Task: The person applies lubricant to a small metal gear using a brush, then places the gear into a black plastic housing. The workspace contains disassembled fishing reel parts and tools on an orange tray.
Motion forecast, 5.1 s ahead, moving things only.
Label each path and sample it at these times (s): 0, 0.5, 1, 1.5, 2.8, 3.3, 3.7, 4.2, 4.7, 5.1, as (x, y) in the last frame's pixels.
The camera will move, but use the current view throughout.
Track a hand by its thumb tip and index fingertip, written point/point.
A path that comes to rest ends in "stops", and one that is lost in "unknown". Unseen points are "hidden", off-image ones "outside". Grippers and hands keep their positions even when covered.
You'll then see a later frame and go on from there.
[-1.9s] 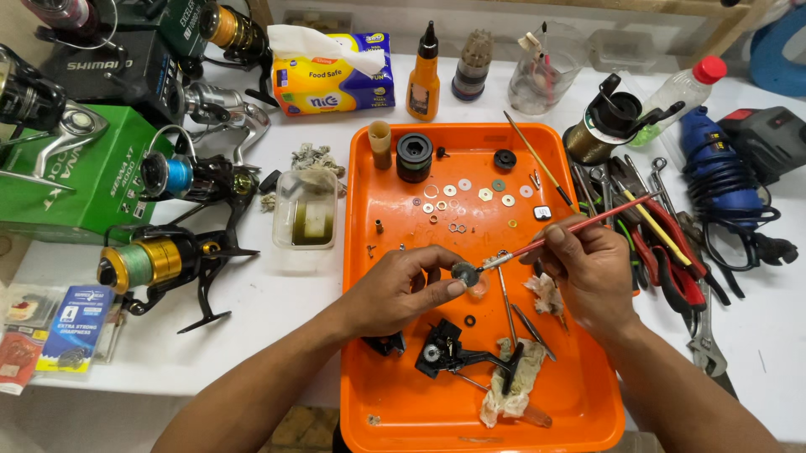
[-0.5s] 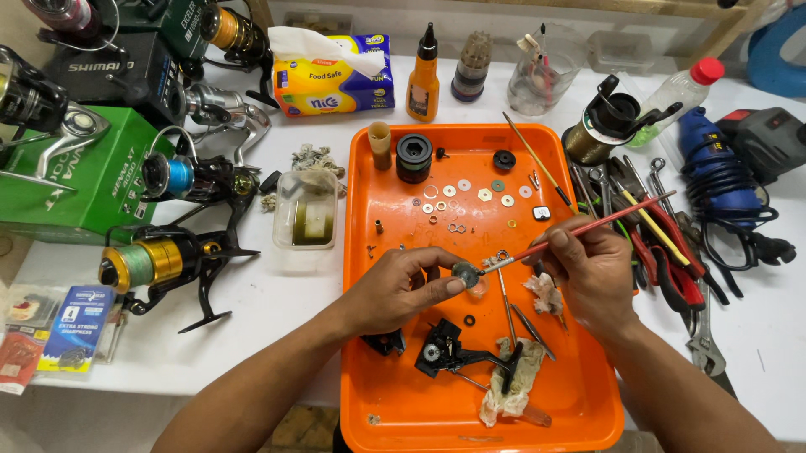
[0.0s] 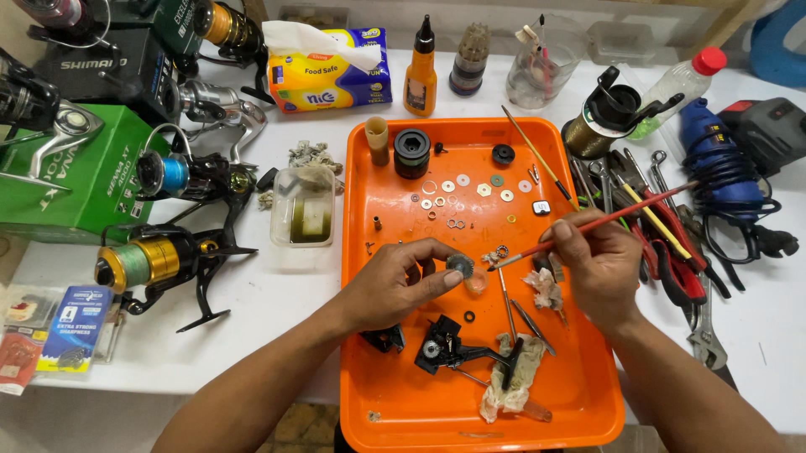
small metal gear with shaft: (460, 266) (455, 304) (462, 320) (460, 320) (460, 266) (458, 262) (460, 266) stops
red-handled paintbrush: (591, 225) (527, 257) (526, 259) (521, 260) (574, 235) (581, 227) (566, 225) stops
left hand: (454, 277)/(460, 262) (458, 323)/(459, 296) (464, 339)/(472, 306) (465, 340)/(468, 307) (460, 268)/(464, 266) (454, 265)/(462, 264) (461, 268)/(469, 264) stops
right hand: (551, 222)/(542, 236) (495, 264)/(492, 259) (495, 267)/(492, 264) (494, 268)/(489, 265) (547, 239)/(533, 237) (564, 232)/(548, 236) (549, 228)/(535, 234) (557, 214)/(541, 229) (547, 221)/(534, 237) (542, 224)/(535, 241)

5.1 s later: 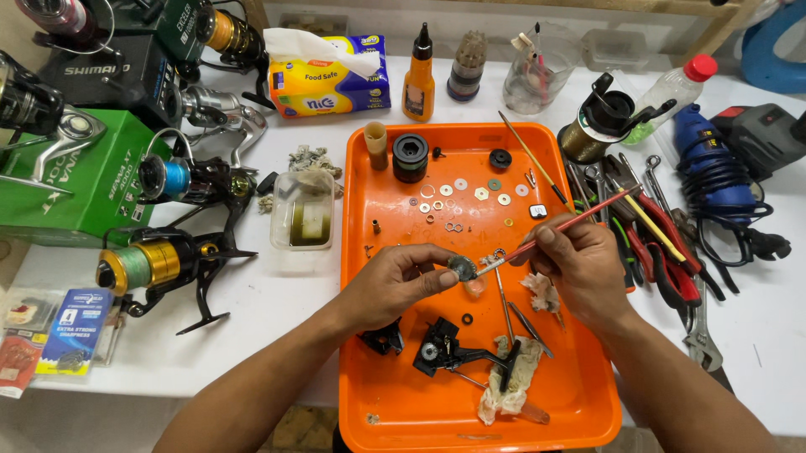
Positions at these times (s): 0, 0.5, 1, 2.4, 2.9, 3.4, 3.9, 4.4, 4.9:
small metal gear with shaft: (462, 268) (458, 266) (461, 270) (456, 321) (457, 324) (455, 321) (461, 330) (458, 326) (454, 269)
red-handled paintbrush: (559, 229) (575, 232) (574, 233) (528, 265) (523, 267) (521, 268) (521, 266) (547, 247) (582, 243)
left hand: (457, 277)/(465, 266) (461, 274)/(467, 260) (458, 286)/(465, 268) (459, 339)/(468, 310) (461, 342)/(465, 314) (461, 338)/(459, 312) (465, 349)/(460, 324) (460, 341)/(457, 319) (457, 270)/(463, 269)
right hand: (538, 227)/(531, 244) (549, 228)/(549, 248) (545, 226)/(546, 255) (497, 267)/(491, 264) (494, 271)/(490, 270) (488, 275)/(488, 269) (486, 275)/(489, 271) (515, 253)/(508, 257) (560, 247)/(546, 246)

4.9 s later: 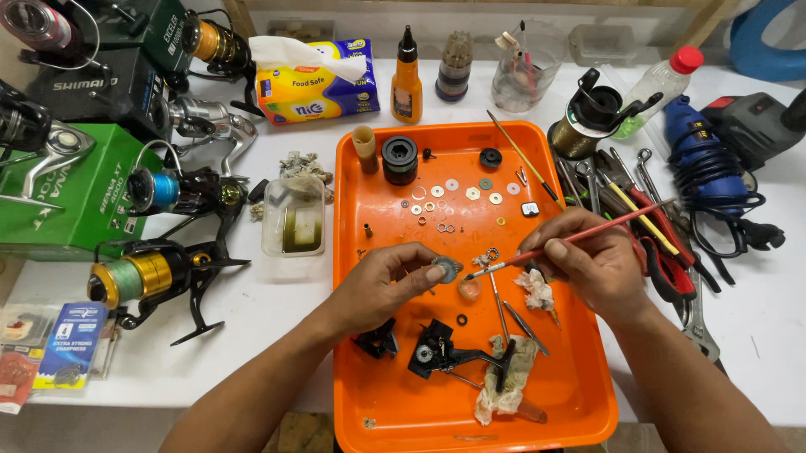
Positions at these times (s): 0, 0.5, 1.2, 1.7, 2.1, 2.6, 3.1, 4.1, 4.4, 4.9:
small metal gear with shaft: (445, 269) (444, 268) (441, 263) (441, 262) (441, 260) (440, 254) (438, 260) (445, 271) (448, 273) (445, 265)
red-handled paintbrush: (570, 239) (553, 244) (546, 241) (549, 237) (557, 230) (548, 243) (551, 244) (554, 229) (554, 230) (563, 232)
left hand: (447, 270)/(453, 269) (447, 268)/(451, 268) (440, 262)/(445, 263) (439, 264)/(446, 263) (439, 263)/(448, 260) (433, 253)/(447, 254) (428, 262)/(443, 259) (443, 278)/(454, 264) (448, 284)/(458, 266) (443, 271)/(455, 264)
right hand: (548, 244)/(535, 243) (526, 251)/(518, 250) (522, 244)/(512, 245) (526, 237)/(517, 241) (537, 226)/(527, 231) (525, 244)/(517, 247) (530, 249)/(519, 246) (545, 221)/(542, 243) (540, 223)/(540, 243) (549, 225)/(541, 240)

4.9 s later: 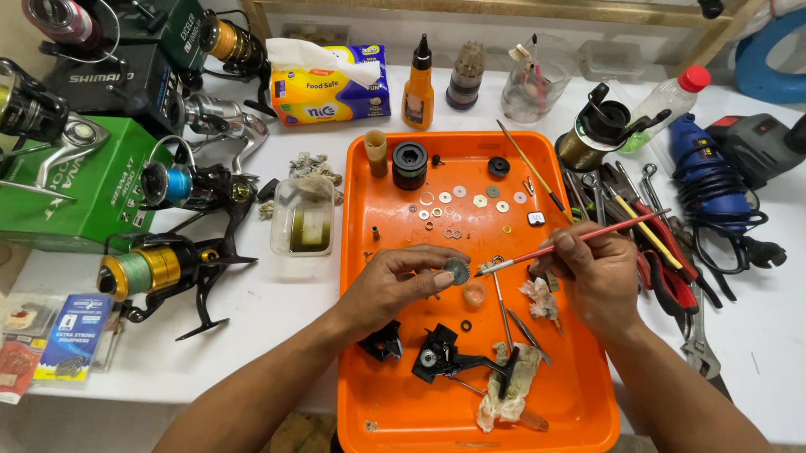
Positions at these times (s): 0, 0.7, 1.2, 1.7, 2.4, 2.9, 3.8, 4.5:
small metal gear with shaft: (456, 271) (449, 272) (452, 298) (452, 328) (455, 333) (455, 333) (449, 275) (453, 270)
red-handled paintbrush: (572, 242) (562, 251) (543, 259) (530, 271) (524, 271) (523, 272) (562, 249) (558, 245)
left hand: (454, 276)/(465, 270) (448, 280)/(453, 278) (460, 321)/(462, 291) (459, 353)/(450, 322) (463, 354)/(455, 325) (461, 353)/(457, 323) (452, 274)/(460, 276) (451, 272)/(462, 270)
right hand: (559, 235)/(550, 249) (544, 250)/(530, 252) (513, 260)/(514, 263) (495, 275)/(498, 272) (492, 279)/(494, 274) (494, 277)/(498, 279) (543, 250)/(530, 253) (542, 244)/(529, 250)

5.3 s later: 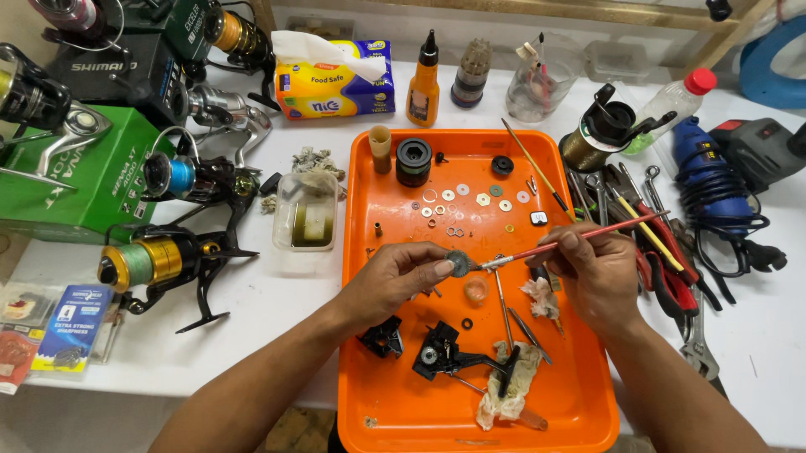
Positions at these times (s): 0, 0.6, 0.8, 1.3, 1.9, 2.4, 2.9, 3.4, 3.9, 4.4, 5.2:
small metal gear with shaft: (456, 263) (454, 258) (452, 256) (447, 263) (447, 269) (446, 268) (454, 326) (462, 340) (463, 338) (454, 272) (455, 273)
red-handled paintbrush: (570, 240) (567, 241) (562, 247) (560, 253) (562, 252) (588, 233) (536, 263) (526, 269) (523, 270) (581, 246) (564, 246)
left hand: (449, 265)/(462, 262) (443, 259)/(458, 257) (443, 258)/(456, 255) (438, 265)/(454, 266) (435, 276)/(444, 276) (448, 281)/(457, 270) (457, 348)/(451, 318) (463, 367)/(462, 332) (463, 364)/(463, 328) (458, 273)/(463, 277) (456, 271)/(463, 278)
right hand: (559, 235)/(544, 243) (554, 236)/(539, 241) (548, 248)/(536, 247) (542, 256)/(530, 251) (547, 254)/(533, 247) (563, 226)/(550, 235) (508, 269)/(501, 268) (499, 276)/(496, 269) (496, 281)/(502, 275) (567, 246)/(553, 248) (551, 243)/(537, 245)

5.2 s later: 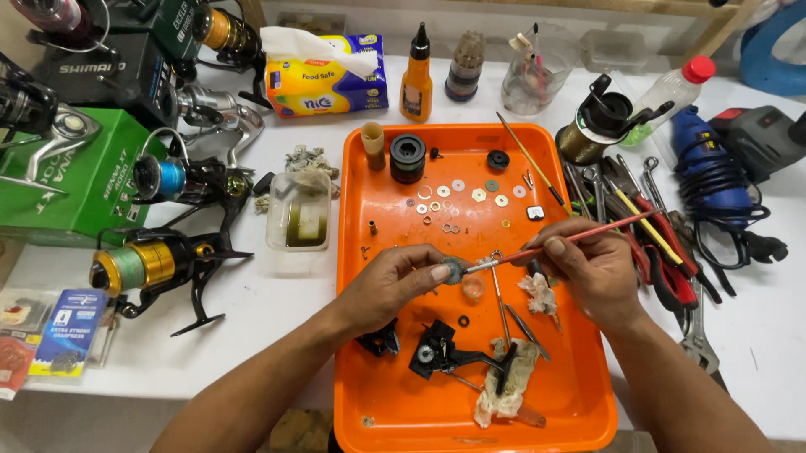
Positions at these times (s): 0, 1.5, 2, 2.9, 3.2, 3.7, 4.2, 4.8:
small metal gear with shaft: (450, 271) (453, 263) (454, 263) (448, 256) (448, 257) (452, 264) (450, 293) (458, 333)
red-handled paintbrush: (559, 242) (567, 235) (580, 237) (567, 244) (568, 245) (565, 242) (539, 264) (522, 275)
left hand: (450, 269)/(458, 275) (451, 267)/(467, 257) (454, 275)/(460, 260) (445, 257)/(459, 255) (439, 261)/(454, 257) (446, 268)/(465, 261) (445, 310)/(458, 291) (455, 351)/(482, 306)
right hand: (546, 239)/(532, 241) (553, 226)/(545, 239) (568, 228)/(556, 242) (546, 244)/(534, 249) (555, 237)/(546, 250) (550, 236)/(544, 251) (509, 269)/(508, 269) (495, 281)/(495, 272)

